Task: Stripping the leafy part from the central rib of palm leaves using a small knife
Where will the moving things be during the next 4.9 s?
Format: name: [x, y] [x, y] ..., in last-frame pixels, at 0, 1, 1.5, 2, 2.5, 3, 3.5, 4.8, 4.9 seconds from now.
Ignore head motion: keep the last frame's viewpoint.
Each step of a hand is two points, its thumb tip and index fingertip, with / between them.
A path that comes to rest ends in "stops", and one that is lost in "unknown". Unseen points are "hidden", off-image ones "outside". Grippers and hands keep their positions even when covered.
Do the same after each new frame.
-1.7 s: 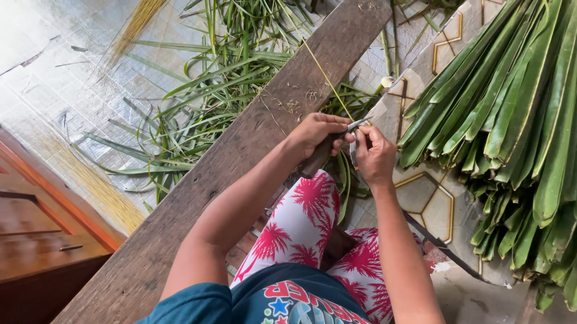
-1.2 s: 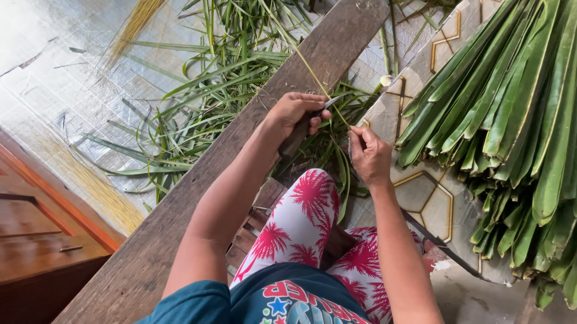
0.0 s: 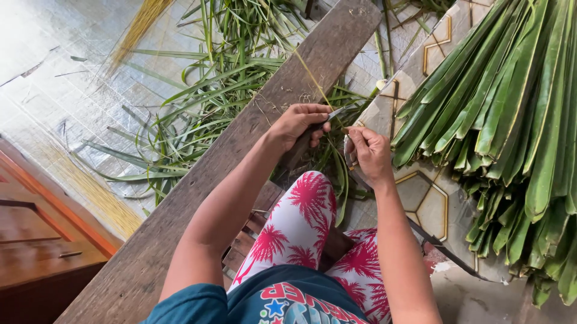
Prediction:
small knife with wooden handle: [316, 128] [312, 129] [321, 138] [316, 129] [263, 96] [323, 141] [317, 136] [301, 125] [284, 113]
thin yellow palm leaf rib: [312, 76] [308, 77] [318, 79] [309, 78] [309, 87] [313, 81] [309, 81] [309, 81] [306, 87]
left hand: [327, 115]/[333, 110] [325, 114]/[329, 110] [333, 126]/[337, 120] [326, 117]/[331, 110] [264, 71]/[266, 63] [335, 127]/[341, 122] [329, 122]/[334, 116] [313, 108]/[317, 101] [295, 90]/[297, 81]

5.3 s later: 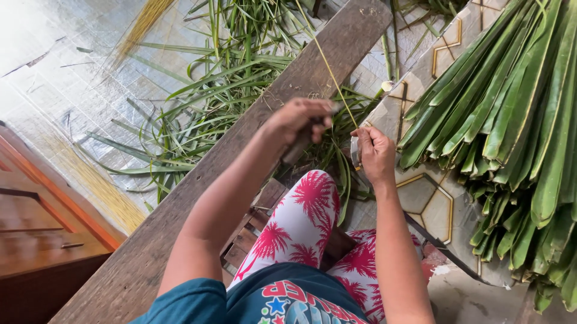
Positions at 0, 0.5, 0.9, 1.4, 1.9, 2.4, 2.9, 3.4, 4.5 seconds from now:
small knife with wooden handle: [310, 128] [321, 132] [277, 93] [330, 143] [285, 99] [258, 83] [330, 146] [306, 124] [324, 135]
thin yellow palm leaf rib: [329, 67] [328, 75] [314, 93] [321, 80] [312, 91] [310, 90] [312, 82] [314, 81] [323, 62]
left hand: [329, 109]/[333, 105] [337, 118]/[342, 112] [274, 66]/[279, 55] [342, 129]/[347, 124] [290, 74]/[291, 68] [252, 58]/[252, 54] [344, 132]/[347, 127] [320, 102]/[323, 99] [340, 120]/[347, 116]
right hand: [361, 129]/[353, 135] [359, 130]/[352, 140] [356, 136]/[349, 144] [354, 134]/[352, 134] [350, 133]/[346, 135] [348, 135]/[345, 136] [355, 132]/[351, 133] [352, 135]/[349, 135] [357, 126]/[349, 130]

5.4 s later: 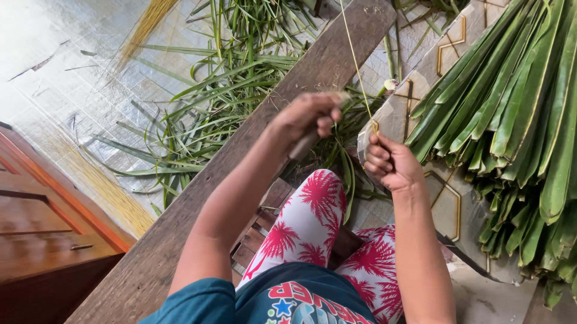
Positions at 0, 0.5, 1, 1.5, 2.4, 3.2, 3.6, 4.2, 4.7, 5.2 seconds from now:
small knife with wooden handle: [317, 126] [336, 138] [298, 108] [334, 139] [316, 125] [276, 99] [286, 102] [328, 56] [299, 46] [273, 48]
thin yellow palm leaf rib: [356, 65] [343, 67] [330, 94] [348, 65] [341, 91] hidden hidden [549, 306] [466, 288] [457, 270]
left hand: [337, 100]/[342, 99] [355, 124]/[362, 120] [311, 81]/[319, 73] [354, 127]/[364, 123] [335, 103]/[343, 99] [283, 72]/[287, 68] [296, 75]/[299, 70] [336, 81]/[336, 77] [316, 84]/[317, 73] [334, 66]/[308, 58]
right hand: [379, 135]/[371, 141] [370, 132]/[371, 136] [368, 168]/[369, 175] [379, 139]/[371, 143] [370, 167]/[369, 176] unknown

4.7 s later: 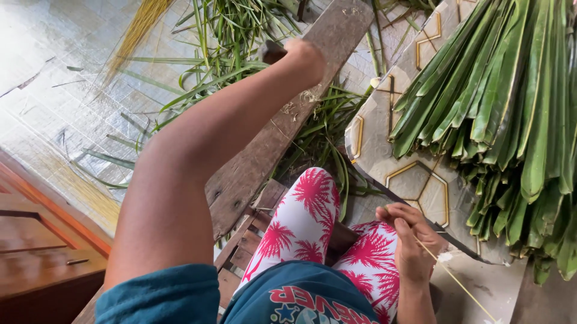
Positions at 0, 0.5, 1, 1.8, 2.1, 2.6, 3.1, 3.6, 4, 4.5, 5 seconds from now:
small knife with wooden handle: [279, 54] [254, 57] [260, 81] [294, 123] [301, 133] [307, 140] [325, 173] [324, 204] [329, 215] [328, 205] [328, 206]
thin yellow palm leaf rib: [455, 281] [447, 264] [445, 247] [388, 215] [350, 161] [360, 218] [361, 229] [365, 253] [363, 243] [359, 232] [357, 235]
clump of curly rib shavings: [302, 101] [302, 101] [311, 93] [315, 92] [319, 97] [325, 99] hidden hidden hidden hidden hidden
left hand: [299, 90]/[300, 79] [315, 71]/[289, 65] [293, 84]/[293, 85] [315, 111]/[312, 116] [325, 121]/[322, 124] [333, 131]/[330, 132] [349, 166]/[345, 169] [357, 194]/[351, 195] [358, 205]/[352, 202] [357, 198]/[345, 198] [354, 199]/[343, 197]
right hand: [396, 219]/[391, 211] [392, 202]/[390, 194] [375, 175]/[374, 165] [313, 135]/[315, 135] [363, 149]/[357, 155] [328, 104]/[330, 106] [306, 99]/[328, 70] [231, 139]/[240, 104] [244, 104]/[242, 81] [317, 49]/[329, 34] [312, 74]/[322, 51]

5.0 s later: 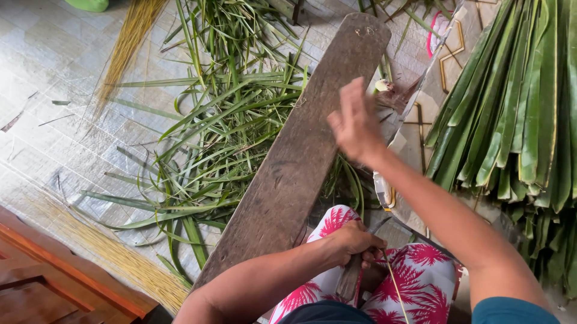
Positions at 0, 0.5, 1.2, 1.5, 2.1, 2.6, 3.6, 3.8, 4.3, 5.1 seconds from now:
small knife with wooden handle: [359, 253] [356, 255] [353, 251] [351, 249] [353, 255] [355, 236] [302, 159] [303, 156] [292, 152] [247, 138]
thin yellow palm leaf rib: [397, 288] [393, 284] [393, 286] [393, 290] [396, 302] [399, 300] [382, 203] [380, 203] [378, 204] [380, 208]
left hand: [388, 245]/[374, 243] [386, 246]/[372, 246] [385, 245]/[370, 240] [381, 244]/[376, 243] [385, 249]/[372, 247] [386, 233]/[382, 234] [311, 135]/[315, 126] [314, 134]/[317, 121] [304, 131]/[308, 124] [257, 116]/[259, 109]
right hand: [333, 115]/[342, 88] [265, 159]/[258, 124] [362, 118]/[368, 92] [411, 141]/[414, 111] [403, 293]/[385, 287] [400, 300]/[389, 298] [341, 150]/[333, 151] [343, 154]/[335, 154] [339, 158]/[330, 159] [334, 167]/[326, 169]

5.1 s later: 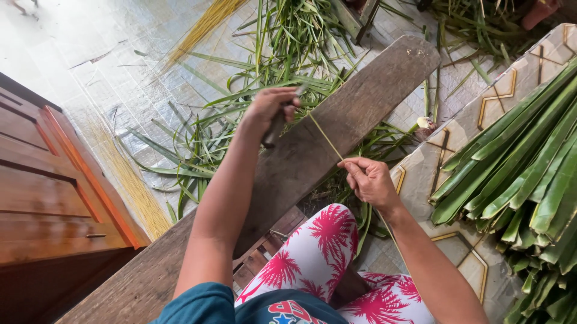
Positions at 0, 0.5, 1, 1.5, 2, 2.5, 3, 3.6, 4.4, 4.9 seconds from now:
small knife with wooden handle: [281, 115] [308, 138] [295, 127] [277, 109] [311, 135] [297, 129] [306, 132] [314, 139] [312, 139] [291, 124]
left hand: [296, 99]/[299, 94] [328, 125]/[332, 121] [316, 114]/[320, 109] [287, 93]/[291, 85] [329, 121]/[336, 116] [314, 113]/[322, 108] [321, 113]/[326, 107] [333, 126]/[340, 120] [332, 127]/[337, 123] [307, 103]/[312, 99]
right hand: [348, 163]/[341, 163] [355, 156]/[349, 154] [352, 158]/[345, 157] [352, 159]/[345, 158] [358, 154]/[350, 153] [359, 154]/[352, 152] [356, 155]/[350, 153] stops

